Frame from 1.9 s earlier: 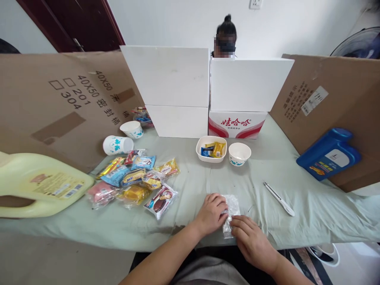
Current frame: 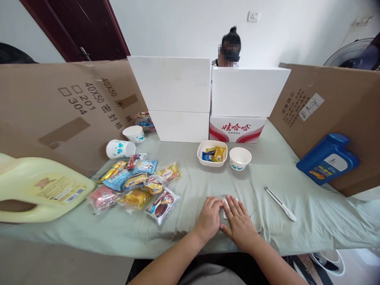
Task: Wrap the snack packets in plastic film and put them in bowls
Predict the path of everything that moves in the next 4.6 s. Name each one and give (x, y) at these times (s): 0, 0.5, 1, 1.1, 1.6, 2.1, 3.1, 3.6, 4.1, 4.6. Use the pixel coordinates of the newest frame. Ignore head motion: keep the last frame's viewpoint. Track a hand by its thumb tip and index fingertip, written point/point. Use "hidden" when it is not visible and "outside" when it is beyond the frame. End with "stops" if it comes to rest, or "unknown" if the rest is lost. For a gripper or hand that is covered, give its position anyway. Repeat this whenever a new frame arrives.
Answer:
clear plastic film: (224, 211) (226, 210) (233, 191) (237, 166) hidden hidden hidden hidden hidden hidden
clear plastic film: (162, 206) (162, 206) (162, 206) (162, 206) (162, 206) (162, 206) (224, 205) (222, 207) (225, 207) (219, 205)
white and brown snack packet: (162, 206) (162, 206) (162, 206) (162, 206) (162, 206) (162, 206) (224, 205) (222, 207) (225, 207) (218, 207)
white and metal tongs: (280, 203) (280, 203) (280, 203) (280, 203) (280, 203) (280, 203) (273, 194) (275, 201) (277, 208) (277, 208)
left hand: (217, 208)/(225, 207) (217, 208)/(225, 206) (217, 208)/(224, 207) (216, 208)/(224, 206) (218, 210)/(225, 209) (183, 209)/(187, 201) (216, 219)/(223, 208) (212, 215)/(218, 210) (216, 203)/(217, 200) (193, 197)/(193, 197)
right hand: (220, 224)/(222, 201) (233, 211)/(228, 203) (238, 187)/(235, 189) (242, 166)/(240, 167) (241, 166)/(238, 165) (232, 194)/(231, 194) (270, 195)/(270, 191) (236, 208)/(227, 204) (236, 211)/(236, 196) (243, 204)/(242, 206)

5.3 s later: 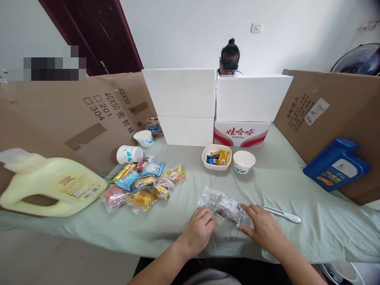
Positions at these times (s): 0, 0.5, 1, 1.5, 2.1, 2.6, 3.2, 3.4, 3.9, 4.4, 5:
clear plastic film: (224, 209) (228, 216) (230, 223) (216, 214) (220, 219) (219, 215) (220, 215) (221, 213) (222, 210) (221, 208) (221, 204)
white and brown snack packet: (227, 211) (229, 210) (233, 209) (217, 170) (211, 154) stops
left hand: (213, 222)/(216, 227) (209, 217)/(216, 218) (226, 218)/(234, 202) (213, 174)/(213, 163) (216, 207)/(217, 191) (202, 206)/(204, 198) (191, 221)/(192, 224) (195, 201)/(197, 201) (198, 201)/(200, 193) (196, 200)/(198, 192) (194, 201)/(196, 191)
right hand: (240, 224)/(239, 206) (235, 232)/(235, 237) (236, 215)/(235, 198) (233, 219)/(234, 199) (235, 209)/(233, 201) (240, 218)/(237, 199) (250, 227)/(248, 230) (249, 209)/(247, 204) (237, 206)/(242, 194) (245, 190)/(242, 190) (245, 194)/(243, 186)

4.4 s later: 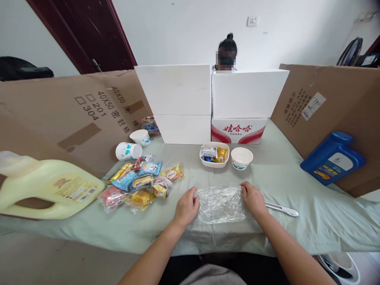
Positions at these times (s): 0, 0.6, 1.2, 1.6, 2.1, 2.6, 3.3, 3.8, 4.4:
clear plastic film: (220, 204) (220, 201) (220, 202) (224, 201) (214, 205) (217, 216) (222, 205) (220, 203) (217, 209)
left hand: (195, 198)/(197, 189) (192, 198)/(194, 189) (198, 192)/(199, 187) (231, 210)/(229, 191) (198, 206)/(198, 190) (187, 230)/(193, 229) (196, 197)/(199, 193) (216, 214)/(219, 198) (220, 221)/(221, 208)
right hand: (244, 187)/(240, 186) (243, 190)/(241, 182) (243, 189)/(243, 183) (243, 189)/(241, 183) (229, 215)/(231, 192) (249, 236)/(239, 224) (249, 204)/(247, 199) (222, 223)/(220, 199) (246, 231)/(244, 212)

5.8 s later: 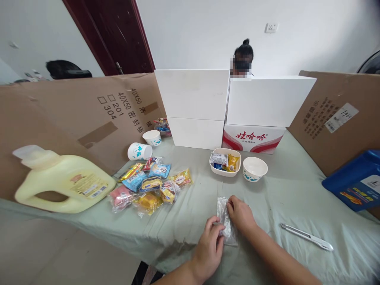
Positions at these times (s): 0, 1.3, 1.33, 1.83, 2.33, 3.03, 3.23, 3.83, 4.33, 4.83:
clear plastic film: (224, 219) (229, 224) (230, 224) (231, 221) (225, 226) (249, 177) hidden hidden hidden hidden
clear plastic film: (181, 178) (181, 178) (181, 178) (181, 178) (181, 178) (181, 178) (181, 178) (181, 178) (198, 172) (239, 222)
yellow snack packet: (181, 178) (181, 178) (181, 178) (181, 178) (181, 178) (181, 178) (181, 178) (181, 178) (198, 172) (239, 222)
white and metal tongs: (307, 237) (307, 237) (307, 237) (307, 237) (307, 237) (307, 237) (307, 237) (307, 237) (302, 234) (278, 221)
left hand: (218, 238)/(226, 230) (220, 253)/(226, 248) (221, 255)/(226, 250) (221, 218)/(226, 209) (222, 221)/(230, 215) (211, 220)/(216, 214) (210, 221)/(215, 215) (200, 202)/(206, 195) (196, 178)/(197, 171) (233, 238)/(238, 223)
right hand: (229, 203)/(228, 205) (235, 250)/(228, 247) (235, 249)/(229, 249) (238, 218)/(237, 211) (225, 231)/(224, 211) (257, 183)/(249, 180) (250, 165)/(250, 162) (256, 174)/(254, 172) (288, 228)/(286, 219) (275, 222)/(268, 215)

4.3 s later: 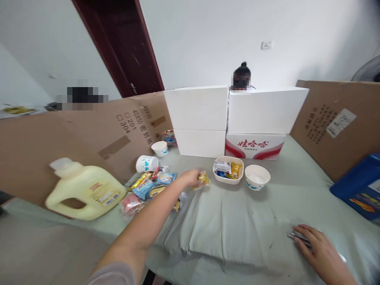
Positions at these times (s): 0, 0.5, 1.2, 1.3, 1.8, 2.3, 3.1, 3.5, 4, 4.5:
clear plastic film: (202, 180) (243, 230) (244, 232) (243, 233) (231, 237) (242, 235) (244, 234) (236, 254) (224, 242) (225, 244)
yellow snack packet: (202, 180) (243, 230) (245, 232) (243, 233) (241, 240) (237, 230) (235, 226) (229, 217) (226, 170) (232, 174)
white and metal tongs: (309, 244) (281, 227) (312, 244) stops
left hand: (200, 186)/(201, 179) (238, 247)/(242, 231) (234, 234)/(236, 228) (231, 229)/(233, 231) (198, 230)/(196, 223) (220, 227)/(222, 231) (236, 247)/(235, 235) (225, 222)/(225, 210) (219, 179)/(224, 173) (229, 180)/(232, 170)
right hand: (295, 238)/(293, 229) (279, 230)/(273, 223) (275, 238)/(271, 232) (252, 246)/(250, 231) (278, 245)/(276, 240) (276, 235)/(273, 231) (255, 260)/(250, 266) (255, 261)/(250, 262) (242, 240)/(239, 220) (242, 238)/(240, 219)

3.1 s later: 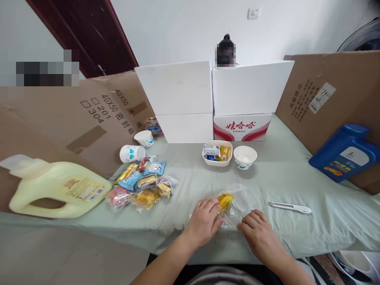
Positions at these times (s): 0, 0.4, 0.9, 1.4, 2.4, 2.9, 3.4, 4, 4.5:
clear plastic film: (233, 207) (226, 225) (216, 217) (217, 219) (224, 208) (222, 206) (223, 213) (225, 205) (224, 199)
yellow snack packet: (224, 202) (218, 195) (214, 153) (221, 157) (217, 156) stops
left hand: (225, 220)/(224, 209) (215, 200)/(215, 190) (208, 162)/(212, 155) (218, 162)/(221, 153) (218, 199)/(219, 183) (206, 213)/(208, 200) (202, 212)/(200, 208) (198, 201)/(198, 192) (196, 187)/(197, 178)
right hand: (243, 227)/(239, 232) (242, 228)/(238, 229) (231, 213)/(229, 196) (232, 212)/(229, 196) (227, 201)/(230, 183) (253, 248)/(243, 215) (249, 268)/(237, 231) (253, 237)/(255, 233) (252, 196)/(256, 190)

